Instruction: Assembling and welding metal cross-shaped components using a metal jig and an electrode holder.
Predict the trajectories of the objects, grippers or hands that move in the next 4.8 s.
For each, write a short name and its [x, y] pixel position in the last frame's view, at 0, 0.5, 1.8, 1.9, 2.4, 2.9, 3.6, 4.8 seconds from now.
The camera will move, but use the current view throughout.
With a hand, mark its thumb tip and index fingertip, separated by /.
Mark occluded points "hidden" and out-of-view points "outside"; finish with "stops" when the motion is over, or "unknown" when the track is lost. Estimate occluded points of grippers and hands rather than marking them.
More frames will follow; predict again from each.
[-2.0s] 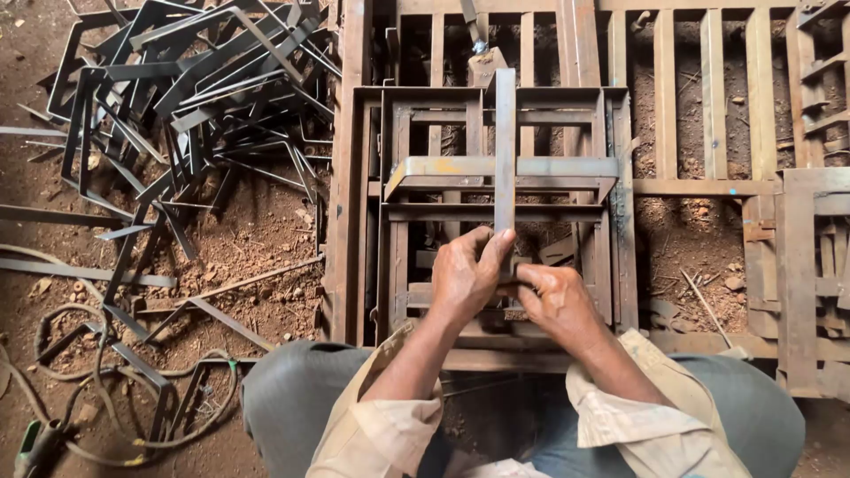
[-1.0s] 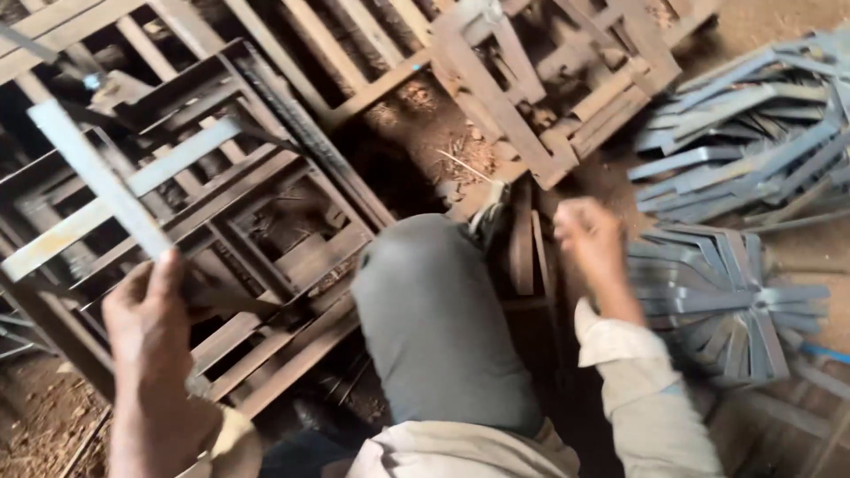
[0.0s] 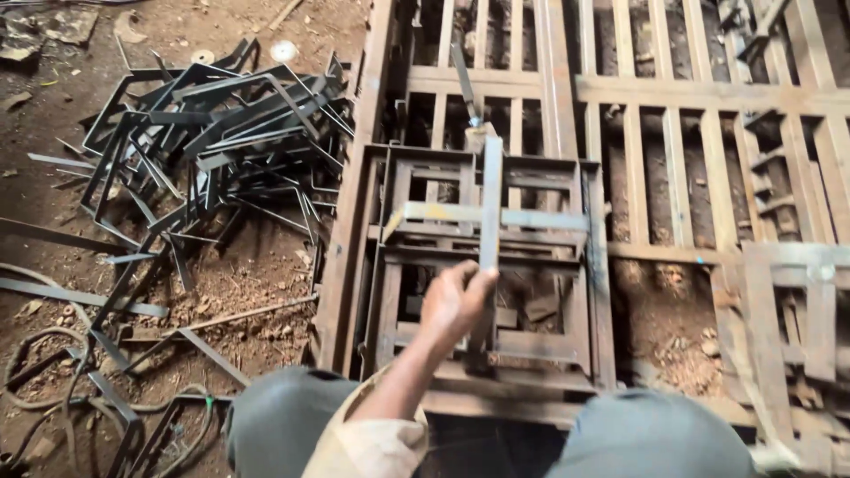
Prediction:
electrode holder with welding rod: [773, 459] [753, 265] [550, 243] [553, 245] [548, 246] [548, 246] [543, 237] [686, 216]
left hand: [494, 270]/[485, 275] [492, 258]/[493, 269] [484, 215]/[482, 193] [484, 215]/[482, 193] [480, 213]/[474, 183] [498, 288]/[491, 304] [489, 284]/[488, 293] [412, 229]/[408, 180]
right hand: [771, 311]/[777, 298] [755, 221]/[781, 201] [495, 274]/[522, 249] [497, 278]/[517, 258] [494, 278]/[511, 269] [499, 280]/[513, 277] [497, 278]/[514, 266] [624, 253]/[663, 225]

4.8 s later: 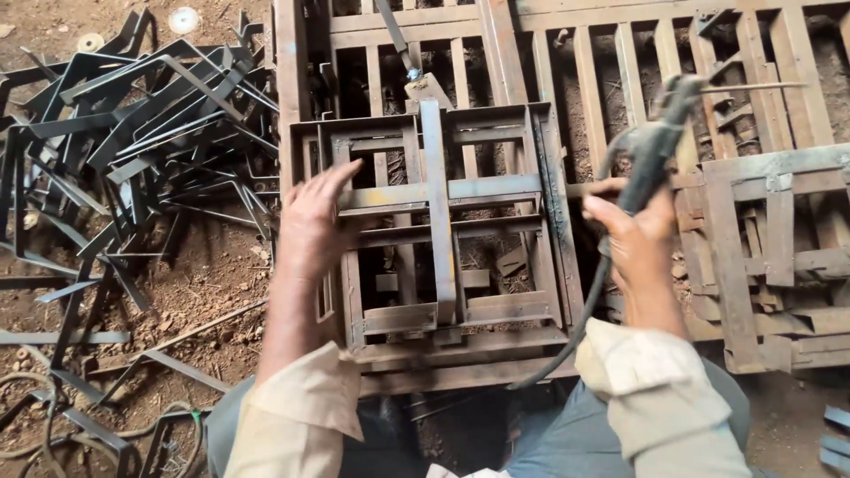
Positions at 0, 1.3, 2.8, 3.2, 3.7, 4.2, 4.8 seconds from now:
bent grey steel strip: [440, 210] [440, 210] [436, 188] [447, 205] [442, 202] [437, 201] [435, 198]
electrode holder with welding rod: [651, 157] [572, 163] [634, 146] [632, 139] [621, 142] [593, 149] [592, 143]
left hand: [370, 219]/[354, 167] [350, 231]/[341, 217] [437, 220]/[429, 232] [448, 229]/[465, 248] [447, 226]/[462, 252] [442, 223]/[458, 246] [437, 220]/[454, 244]
right hand: [593, 205]/[629, 169] [541, 195]/[570, 182] [600, 177]/[618, 158] [581, 179]/[603, 158] [608, 163]/[591, 164] [589, 169]/[570, 166] [583, 165]/[570, 164]

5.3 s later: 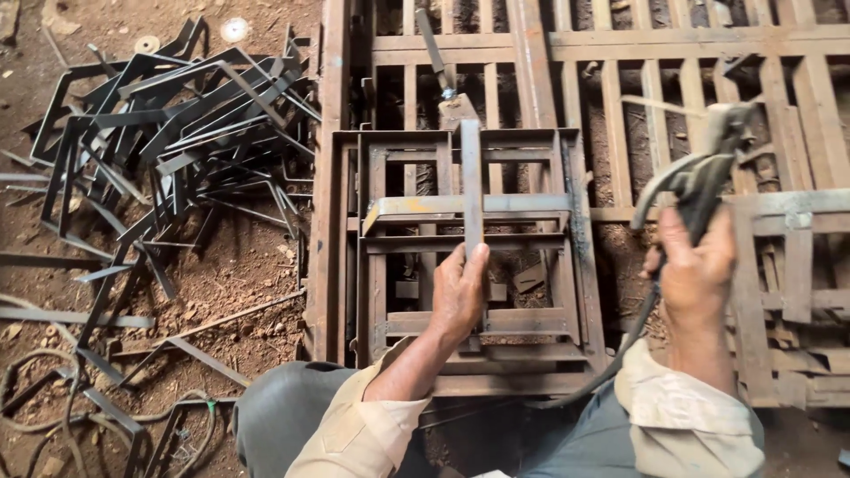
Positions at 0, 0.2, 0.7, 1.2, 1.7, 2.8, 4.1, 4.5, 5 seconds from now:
bent grey steel strip: [473, 215] [469, 217] [470, 214] [470, 214] [470, 214] [447, 196] [451, 195] stops
bent steel strip with yellow stain: [470, 204] [470, 204] [466, 200] [469, 199] [473, 198] [449, 181] stops
electrode holder with welding rod: [700, 189] [680, 195] [671, 188] [656, 182] [652, 178] [488, 91] [608, 183] [575, 275] [567, 283]
left hand: [482, 245]/[488, 266] [479, 246]/[484, 260] [448, 215]/[447, 189] [455, 208]/[454, 188] [454, 197]/[448, 174] [448, 223]/[453, 242] [456, 228]/[453, 254] stops
right hand: [669, 207]/[685, 198] [652, 214]/[663, 217] [639, 211]/[648, 215] [630, 209]/[641, 213] [615, 212]/[631, 201] [454, 137]/[502, 98] [570, 216]/[576, 204] [551, 309]/[556, 295] [543, 316]/[550, 304]

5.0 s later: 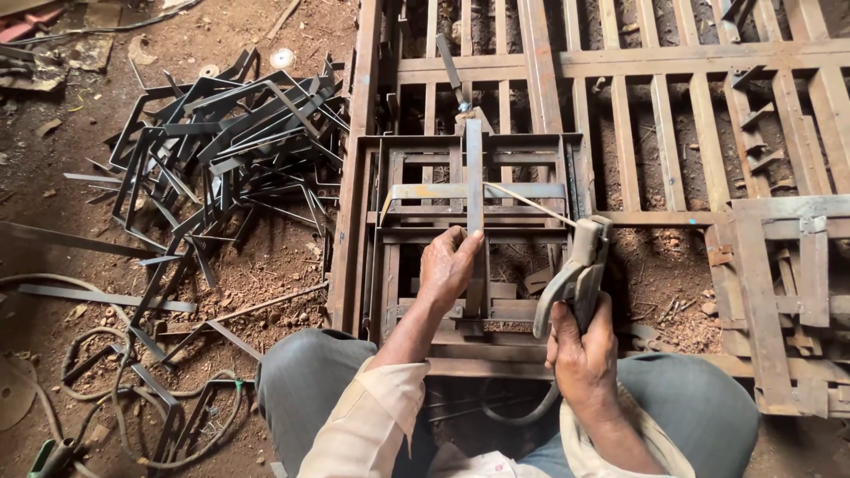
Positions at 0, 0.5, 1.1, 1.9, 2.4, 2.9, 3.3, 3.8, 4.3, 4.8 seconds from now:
bent grey steel strip: [474, 203] [472, 207] [477, 210] [472, 206] [480, 203] [477, 195] [484, 205] [484, 203] [492, 198] [488, 205]
electrode holder with welding rod: [582, 276] [581, 276] [580, 275] [583, 272] [481, 304] [464, 290] [458, 294] [456, 296] [455, 294] [456, 300]
left hand: [480, 232]/[472, 248] [475, 231]/[460, 230] [476, 232]/[470, 231] [476, 227]/[469, 242] [475, 235]/[483, 252] [494, 256]/[492, 243] [501, 258]/[500, 256] [480, 238]/[487, 263] [485, 248]/[494, 266] [492, 252]/[501, 265]
right hand: [558, 306]/[566, 299] [555, 304]/[564, 300] [554, 306]/[566, 292] [554, 309]/[564, 298] [497, 335]/[506, 292] [478, 323]/[486, 281] [475, 323]/[480, 282] [474, 327]/[478, 285] [479, 327]/[479, 284] [482, 335]/[486, 293]

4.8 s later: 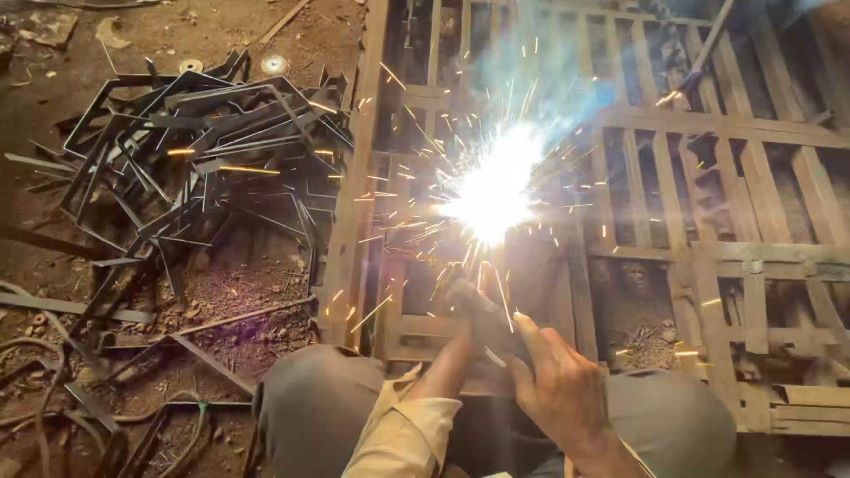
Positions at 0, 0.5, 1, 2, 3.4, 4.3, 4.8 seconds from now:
bent grey steel strip: [489, 242] [501, 244] [504, 256] hidden [512, 230] [493, 233] [496, 205]
bent steel strip with yellow stain: [491, 218] [491, 218] [491, 218] [491, 218] [491, 218] [487, 222] [497, 191]
electrode holder with welding rod: [489, 323] [599, 324] [599, 320] [603, 320] [664, 326] [630, 323] [606, 322]
left hand: [492, 286]/[496, 300] [486, 277]/[504, 317] [481, 278]/[504, 284] [479, 275]/[502, 285] [456, 233]/[462, 249] [401, 232]/[395, 217] [378, 193]/[384, 182]
right hand: [511, 358]/[520, 317] [587, 346]/[572, 348] [582, 343]/[566, 346] [580, 345]/[572, 341] [658, 334]/[656, 342] [548, 243]/[557, 231] [584, 211]/[593, 210]

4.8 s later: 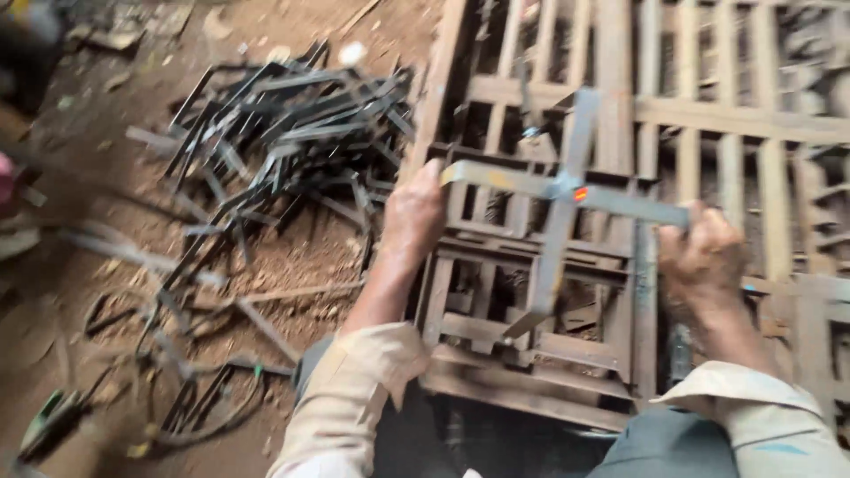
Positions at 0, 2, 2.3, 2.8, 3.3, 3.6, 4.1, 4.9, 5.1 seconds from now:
bent steel strip with small yellow mark: [270, 332] [270, 332] [270, 332] [247, 324] [232, 288] [460, 205] [585, 204] [588, 199] [577, 195]
left hand: [431, 183]/[439, 171] [305, 164]/[297, 160] [228, 267]/[223, 271] [268, 326]/[259, 331] [251, 326]/[261, 335] [425, 245]/[401, 228] [497, 190]/[495, 180] [501, 198]/[497, 175] [488, 185]/[486, 175]

